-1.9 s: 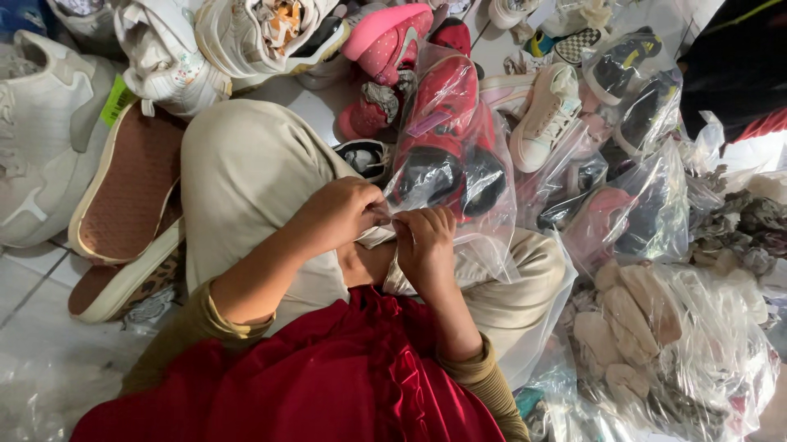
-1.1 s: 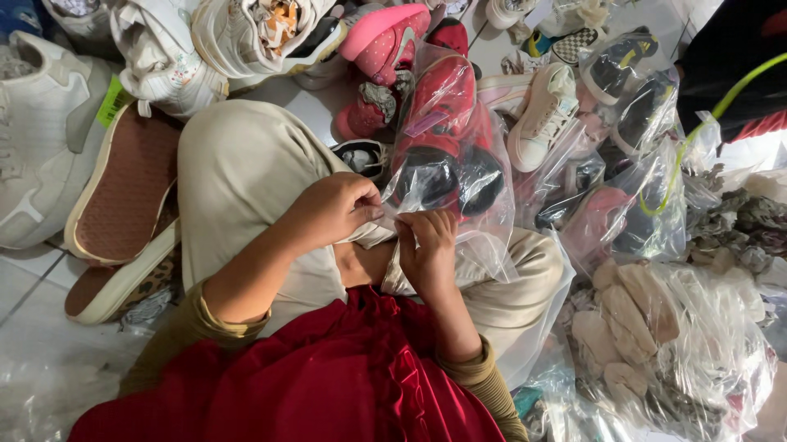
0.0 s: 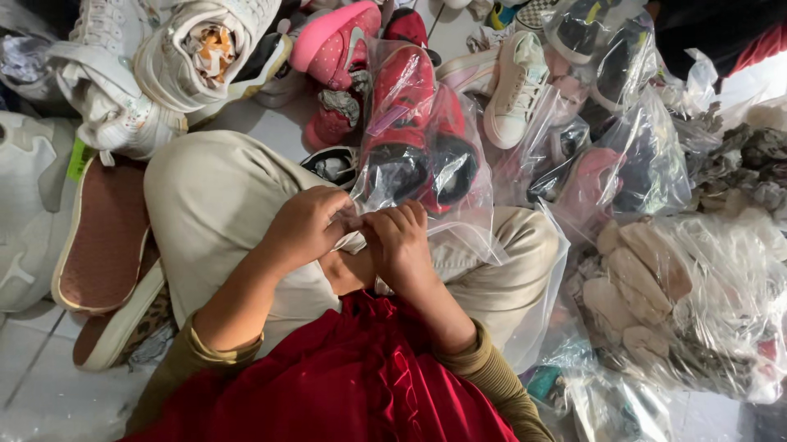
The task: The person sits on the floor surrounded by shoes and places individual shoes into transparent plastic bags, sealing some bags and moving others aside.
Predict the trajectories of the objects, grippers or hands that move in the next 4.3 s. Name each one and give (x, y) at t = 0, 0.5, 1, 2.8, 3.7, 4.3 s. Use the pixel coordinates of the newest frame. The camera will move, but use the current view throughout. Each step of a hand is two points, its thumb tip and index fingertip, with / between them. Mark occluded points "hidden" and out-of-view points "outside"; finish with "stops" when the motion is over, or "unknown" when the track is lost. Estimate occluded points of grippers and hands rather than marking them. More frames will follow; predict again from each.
clear bag with red and black shoes: (418, 145) (444, 141) (463, 145) outside outside outside
empty clear zip bag: (537, 295) (537, 295) (537, 295) (537, 295) (552, 284) (451, 213)
left hand: (361, 223)/(349, 211) (353, 201)/(342, 197) (340, 185)/(326, 185) outside (470, 332)/(488, 306) (371, 220)/(388, 212)
right hand: (359, 224)/(364, 219) (375, 222)/(383, 218) (436, 242)/(445, 242) outside (649, 384)/(686, 383) (474, 298)/(496, 272)

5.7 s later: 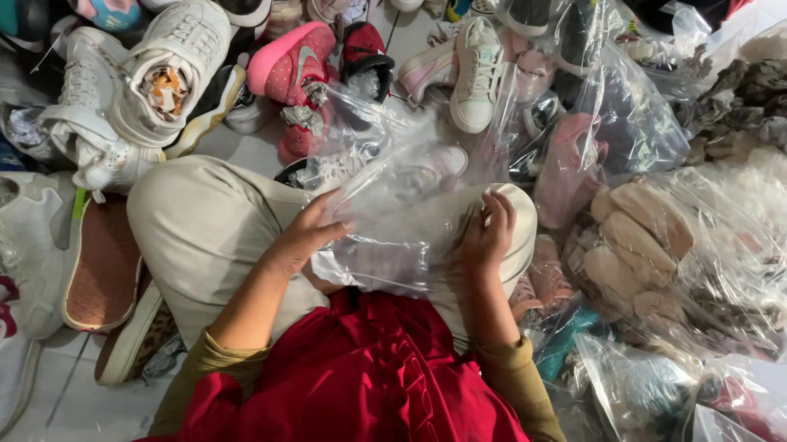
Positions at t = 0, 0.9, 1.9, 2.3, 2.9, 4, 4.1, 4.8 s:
empty clear zip bag: (375, 196) (376, 179) (369, 180) (368, 173) (332, 131) (207, 57) (218, 54) (234, 56)
left hand: (351, 226)/(341, 188) (321, 194)/(318, 162) (388, 268)/(378, 240) (364, 244)/(362, 233) (273, 152)/(267, 158) (174, 142)/(174, 138) stops
right hand: (482, 210)/(486, 195) (449, 218)/(449, 208) (439, 208)/(449, 193) (422, 228)/(434, 198) (457, 172)/(456, 160) (349, 202)/(342, 174) (322, 189)/(307, 171) (370, 189)/(371, 163)

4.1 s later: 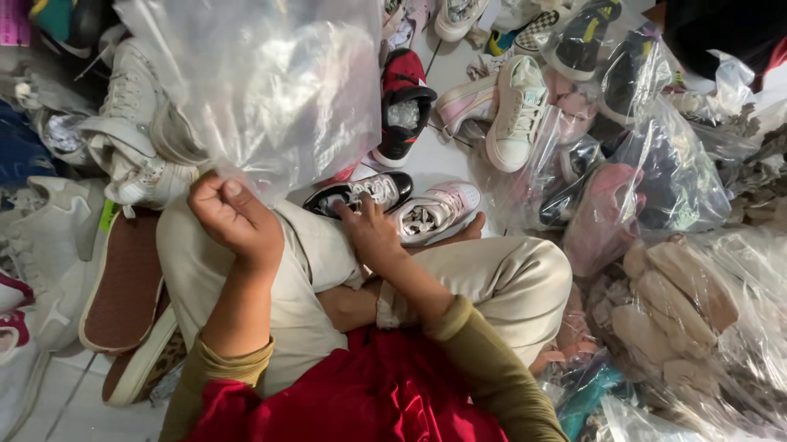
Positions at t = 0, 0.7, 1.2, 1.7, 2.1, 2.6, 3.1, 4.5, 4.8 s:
empty clear zip bag: (264, 83) (281, 85) (388, 125) (437, 232) (445, 215) (420, 225) (423, 224) (325, 149) (401, 191)
pale pink and white sneaker: (437, 211) (441, 208) (447, 207) (516, 196) (274, 105) (282, 142) stops
black and white sneaker: (359, 196) (359, 196) (359, 196) (359, 196) (359, 196) (359, 196) (359, 196) (460, 196) (519, 220)
left hand: (225, 182)/(220, 175) (222, 179)/(222, 173) (333, 214)/(335, 208) (428, 312)/(424, 313) (419, 310)/(415, 317) (423, 314)/(415, 312) (407, 269)/(402, 264) (256, 246)/(268, 244) (415, 273)/(408, 279)
right hand: (349, 221)/(337, 203) (396, 224)/(402, 198) (440, 215)/(452, 201) (522, 222)/(535, 211) (329, 189)/(319, 178) (403, 218)/(403, 206) (459, 294)/(467, 274) (476, 228)/(488, 205) (552, 257)/(564, 241)

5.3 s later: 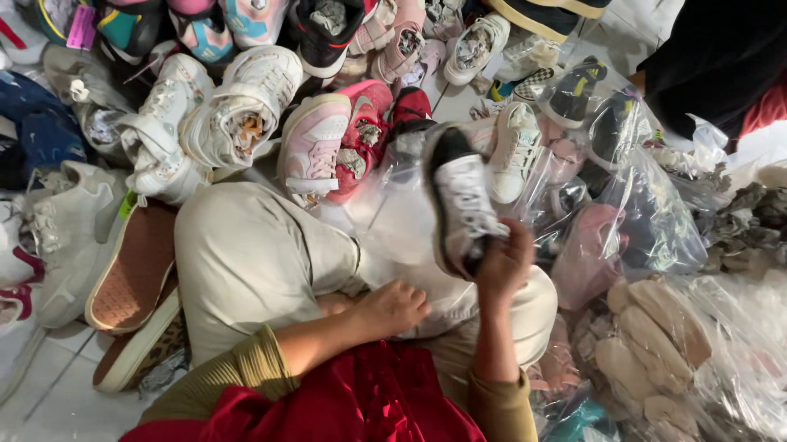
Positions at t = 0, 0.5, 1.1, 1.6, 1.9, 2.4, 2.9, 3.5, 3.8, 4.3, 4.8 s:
empty clear zip bag: (406, 239) (414, 249) (406, 267) stops
pale pink and white sneaker: (315, 147) (315, 147) (309, 134) (332, 173) (317, 159) (317, 159) (317, 159) (317, 159) (317, 159) (323, 157) (347, 154)
black and white sneaker: (461, 203) (404, 230) stops
white sneaker with orange paper stuffing: (245, 107) (245, 107) (245, 107) (245, 107) (245, 107) (255, 102) (371, 72) (399, 116) stops
left hand: (418, 310)/(417, 311) (411, 306)/(408, 311) (339, 153)/(313, 101) (358, 178)/(362, 143) (270, 147)/(221, 90) (251, 149)/(210, 118) (363, 137)/(318, 116) (388, 137)/(367, 120) (393, 165)/(384, 135) (355, 204)/(297, 144) (335, 175)/(339, 148)
right hand: (498, 238)/(501, 222) (408, 253)/(427, 219) (401, 263)/(438, 226) stops

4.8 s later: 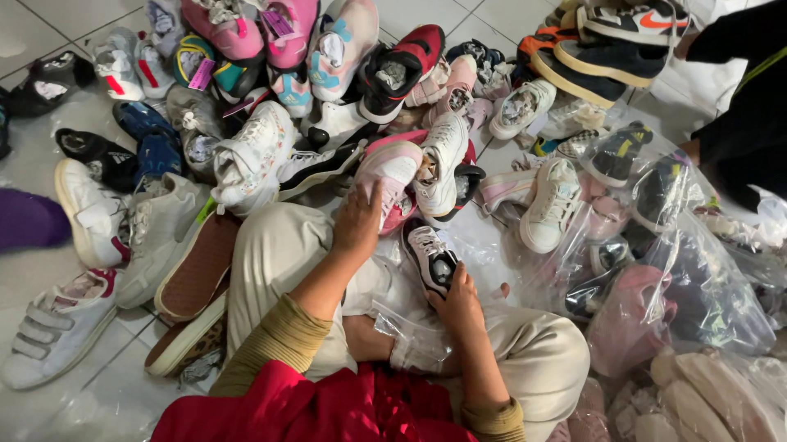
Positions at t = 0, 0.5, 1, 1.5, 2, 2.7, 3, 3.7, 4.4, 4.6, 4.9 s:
pale pink and white sneaker: (384, 182) (399, 164) (425, 102) (403, 130) stops
black and white sneaker: (432, 258) (432, 255) (430, 251) (432, 256) (434, 259) (437, 277) (440, 261) (449, 268) (483, 254) (498, 251) (484, 252)
black and white sneaker: (317, 168) (317, 168) (317, 168) (317, 168) (355, 197) (424, 255) (458, 263) (416, 215) (375, 204) (367, 213) (363, 229)
left hand: (373, 204)/(379, 180) (375, 153)/(390, 141) (416, 139)/(435, 96) (338, 194)/(328, 150) (369, 205)/(361, 185) (440, 267)/(439, 257) (416, 244)/(408, 232) (426, 252)/(416, 228) (387, 220)/(343, 209) (383, 235)/(354, 211) (447, 321)/(439, 295)
right hand: (428, 294)/(463, 264) (425, 297)/(461, 266) (426, 295)/(460, 265) (427, 295)/(464, 265) (429, 295)/(465, 265) (449, 280)/(455, 278) (503, 268)/(492, 260) (440, 292)/(448, 278) (503, 286)/(509, 291) (500, 283)/(508, 293) (489, 279)/(502, 287)

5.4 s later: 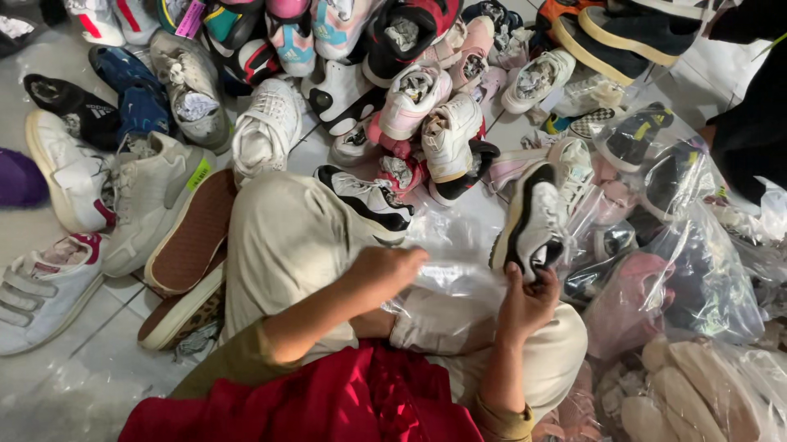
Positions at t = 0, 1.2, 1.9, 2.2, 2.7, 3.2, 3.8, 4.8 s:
empty clear zip bag: (445, 270) (408, 227) (413, 229) (412, 228) (411, 230) (409, 228) (397, 227) (427, 257)
black and white sneaker: (531, 221) (486, 240) (486, 240) (486, 240) (486, 240) (486, 240) (486, 240) (518, 272)
left hand: (413, 269)/(422, 259) (419, 287)/(414, 284) (426, 283)/(424, 279) (427, 280)/(425, 279) (422, 277)/(421, 277) (418, 289)/(413, 285) (387, 245)/(389, 235) (424, 282)/(425, 281)
right hand: (513, 266)/(538, 272) (461, 275)/(457, 285) (439, 280)/(441, 290) (439, 278)/(441, 288) (436, 280)/(438, 289) (427, 281)/(432, 289) (424, 297)/(435, 291) (505, 311)/(521, 306)

